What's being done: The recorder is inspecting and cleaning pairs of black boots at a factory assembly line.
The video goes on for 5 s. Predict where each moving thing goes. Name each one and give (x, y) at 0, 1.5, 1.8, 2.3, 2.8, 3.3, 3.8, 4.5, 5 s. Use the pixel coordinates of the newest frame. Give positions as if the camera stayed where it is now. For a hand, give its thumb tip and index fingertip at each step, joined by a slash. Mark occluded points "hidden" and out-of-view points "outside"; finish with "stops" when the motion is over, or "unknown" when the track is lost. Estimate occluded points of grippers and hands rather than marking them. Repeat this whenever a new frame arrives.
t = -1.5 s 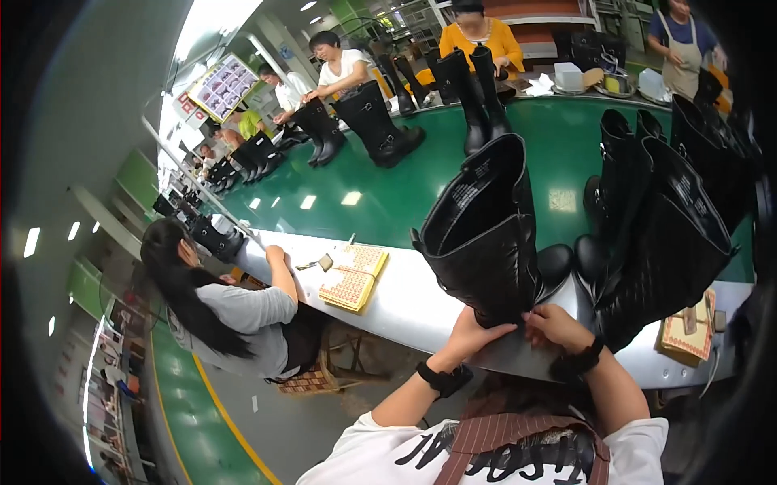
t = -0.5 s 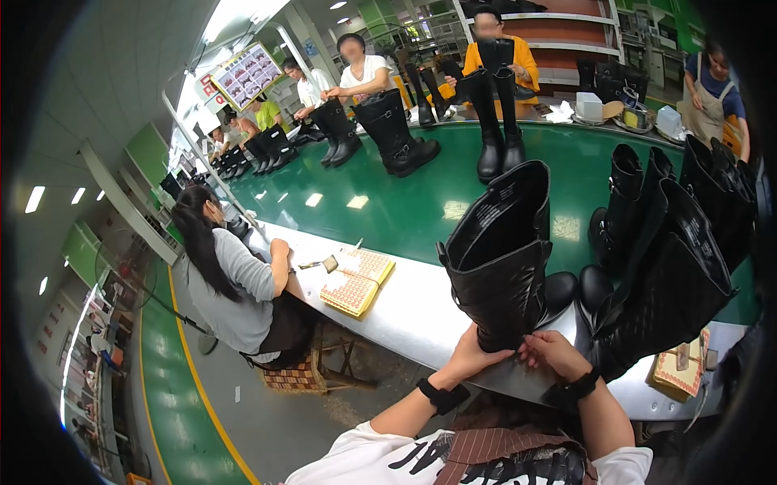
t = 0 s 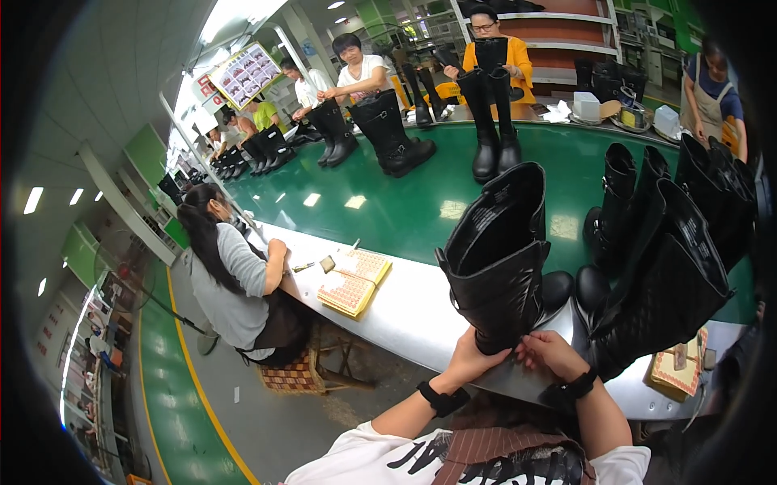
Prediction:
tall black quilted boot: (501, 267) (502, 275) (483, 272) (489, 279) (517, 289) (494, 289) stops
tall black quilted boot: (656, 285) (656, 285) (656, 285) (656, 285) (656, 285) (656, 285) (651, 328) (667, 315) (665, 309)
left hand: (507, 353)/(497, 324) (499, 309)/(481, 286) (481, 303)/(478, 296) (507, 350)/(485, 315) (512, 355)/(501, 324) (476, 357)/(440, 344) (569, 365)/(567, 346) (590, 376)/(582, 388) (603, 361)/(596, 380)
right hand: (526, 337)/(519, 351) (581, 262)/(587, 249) (585, 290)/(607, 275) (521, 326)/(525, 337) (573, 324)/(566, 360) (673, 337)/(713, 294) (717, 316)/(741, 334) (699, 381)/(741, 300) (598, 393)/(611, 372)

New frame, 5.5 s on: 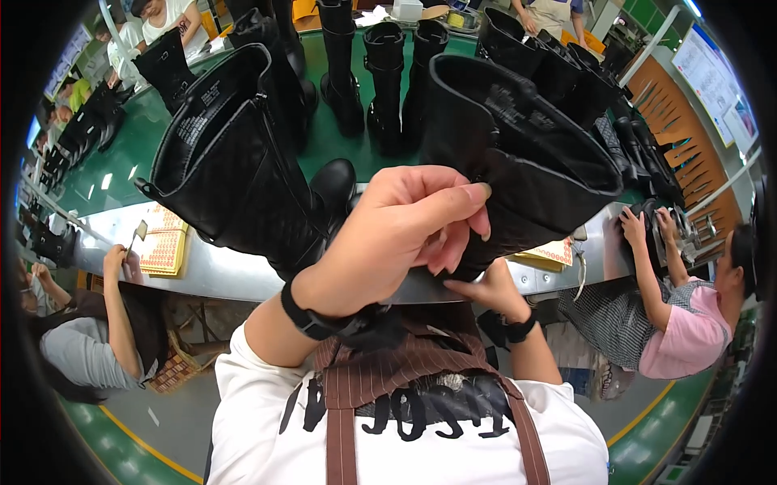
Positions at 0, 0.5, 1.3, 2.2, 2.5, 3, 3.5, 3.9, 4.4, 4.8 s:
tall black quilted boot: (249, 182) (249, 182) (249, 182) (259, 197) (277, 207) (283, 211) (263, 239) (242, 269) stops
tall black quilted boot: (516, 170) (510, 169) (506, 177) (494, 204) (513, 214) (501, 213) (476, 220) stops
left hand: (480, 176)/(483, 222) (506, 185)/(499, 220) (484, 242)/(481, 248) (336, 262)/(324, 236) (340, 248)/(350, 219) (334, 250)/(365, 227) (335, 267)/(341, 239) (363, 283)/(360, 241) (367, 292)/(366, 250) (361, 290)/(359, 255)
right hand: (452, 288)/(455, 248) (535, 160)/(525, 136) (456, 271)/(467, 237) (480, 266)/(469, 257) (522, 251)/(488, 231) (490, 251)/(455, 232) (404, 291)/(402, 305) (368, 231)/(371, 211) (377, 241)/(381, 226) (382, 252)/(393, 242)

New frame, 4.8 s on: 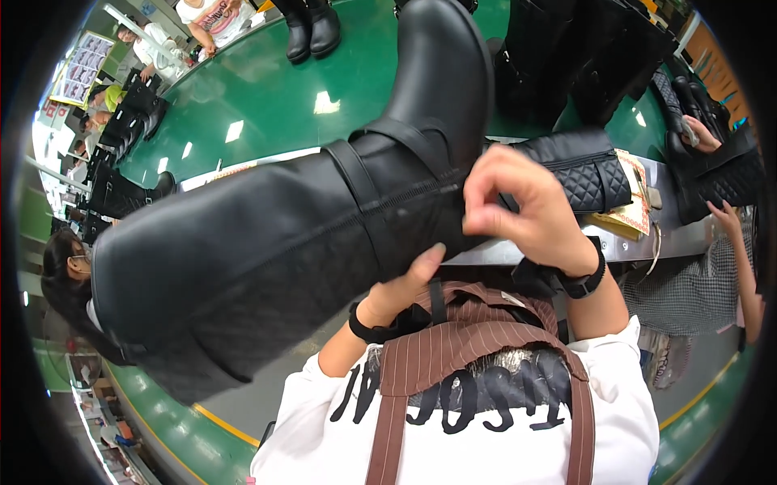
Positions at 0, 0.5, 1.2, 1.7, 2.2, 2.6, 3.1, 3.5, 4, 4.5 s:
tall black quilted boot: (310, 230) (318, 218) (332, 221) (330, 193) (299, 202) (302, 208) (307, 114) (371, 107) (462, 76) (484, 137)
tall black quilted boot: (565, 172) (565, 172) (565, 172) (565, 172) (524, 181) (528, 174) (395, 117) (471, 148) (484, 161) (416, 125)
left hand: (437, 248)/(435, 210) (432, 253)/(431, 214) (435, 261)/(433, 222) (377, 244)/(399, 207) (348, 224)/(369, 208) (370, 231)/(369, 210) (390, 231)/(372, 205) (389, 221)/(392, 186) (422, 197)/(434, 149) (478, 252)/(444, 211)
right hand: (464, 205)/(475, 194) (456, 196)/(460, 179) (473, 216)/(482, 200) (531, 256)/(544, 245) (546, 198)/(531, 207) (489, 224)/(485, 194) (425, 249)/(438, 165) (489, 168)/(513, 134) (486, 216)/(471, 179) (467, 175)/(467, 119)

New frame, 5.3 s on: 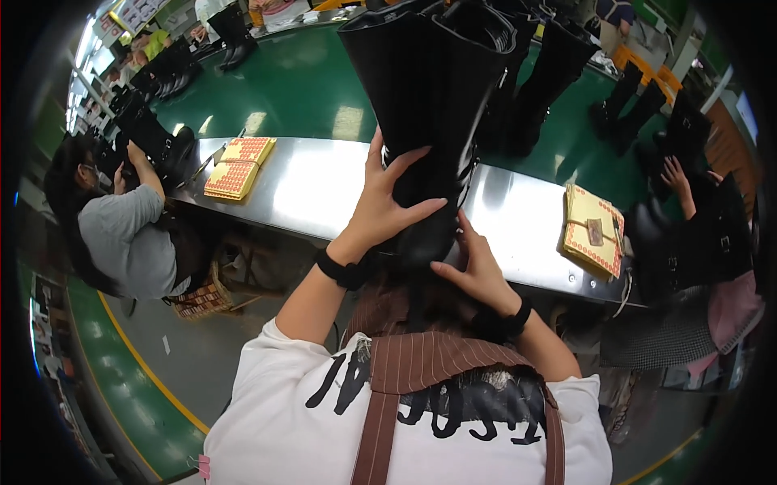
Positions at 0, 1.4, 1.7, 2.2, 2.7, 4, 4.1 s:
tall black quilted boot: (452, 139) (340, 41) (357, 23) (399, 10) (391, 26) stops
tall black quilted boot: (401, 127) (298, 61) (331, 33) (372, 20) stops
black buckled boot: (407, 19) (407, 19) (407, 19) (407, 19) (407, 19) (397, 54) (399, 53)
black buckled boot: outside outside outside outside outside (430, 48) (430, 47)
left hand: (437, 205)/(424, 153) (336, 78)/(319, 82) (348, 33)/(335, 38) (397, 63)/(386, 44) (374, 75)/(370, 69) (435, 73)/(414, 69) (434, 69)/(412, 69)
right hand: (435, 268)/(465, 212) (482, 196)/(477, 198) (492, 200)/(486, 202) (504, 204)/(491, 207) (502, 194)/(490, 192) (503, 183)/(494, 180) (502, 183)/(492, 181)

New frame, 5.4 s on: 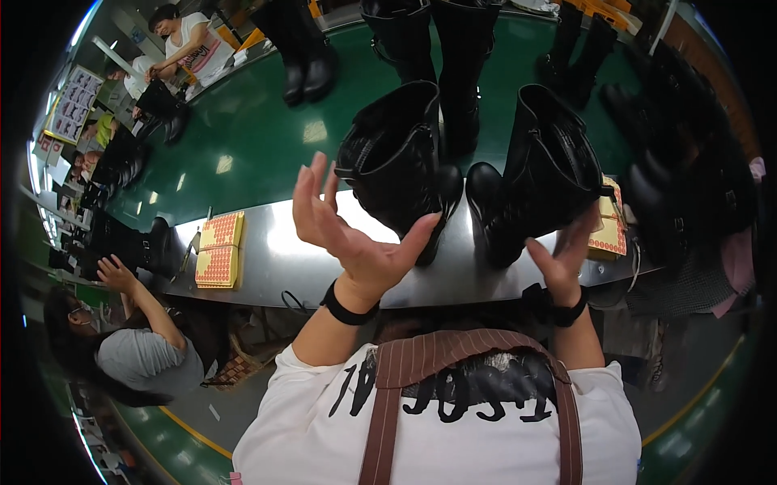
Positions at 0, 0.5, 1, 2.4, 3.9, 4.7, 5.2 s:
black buckled boot: (403, 176) (403, 176) (423, 173) (358, 204) (426, 176) (462, 191) (449, 183)
black buckled boot: (534, 182) (534, 182) (537, 189) (476, 186) (524, 172) (574, 188) (549, 189)
left hand: (437, 211)/(327, 180) (444, 223)/(331, 153) (442, 241)/(420, 213) (415, 273)/(391, 251) (430, 266)/(399, 237) (414, 285)/(413, 238) (412, 279)/(409, 240)
right hand: (528, 243)/(587, 183) (531, 227)/(584, 166) (491, 249)/(504, 223) (482, 268)/(512, 215) (489, 255)/(512, 220) (507, 258)/(516, 235) (496, 260)/(507, 232)

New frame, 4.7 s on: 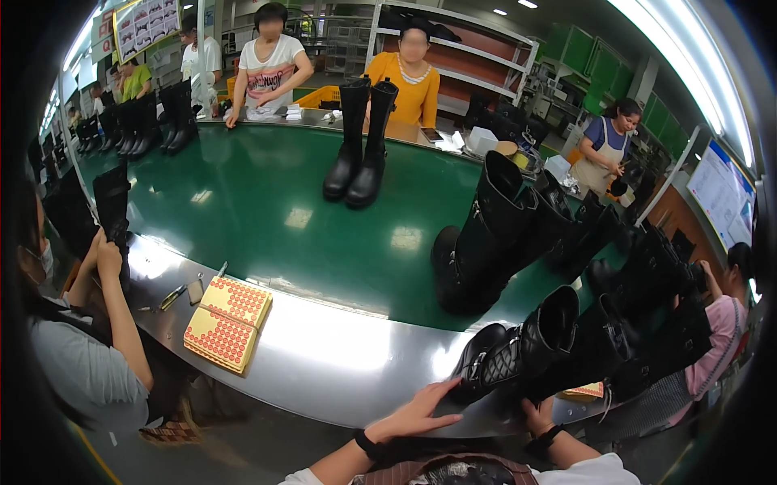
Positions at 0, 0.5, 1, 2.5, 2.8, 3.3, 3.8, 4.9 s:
black buckled boot: (516, 349) (500, 340) (474, 336) (419, 373) (471, 407) (487, 343) (457, 288) (477, 327)
black buckled boot: (583, 352) (561, 351) (544, 349) (564, 360) (544, 395) (536, 332) (509, 292) (527, 318)
left hand: (461, 418)/(458, 379) (456, 413)/(450, 379) (485, 401)/(462, 368) (484, 385)/(479, 362) (461, 369)/(446, 338) (453, 369)/(473, 360) (433, 365)/(454, 350) (442, 374)/(460, 358)
right hand: (521, 400)/(528, 383) (511, 402)/(521, 380) (511, 402)/(524, 377) (511, 389)/(506, 364) (526, 354)/(519, 335) (519, 359)/(497, 358) (540, 358)/(511, 350) (552, 362)/(523, 354)

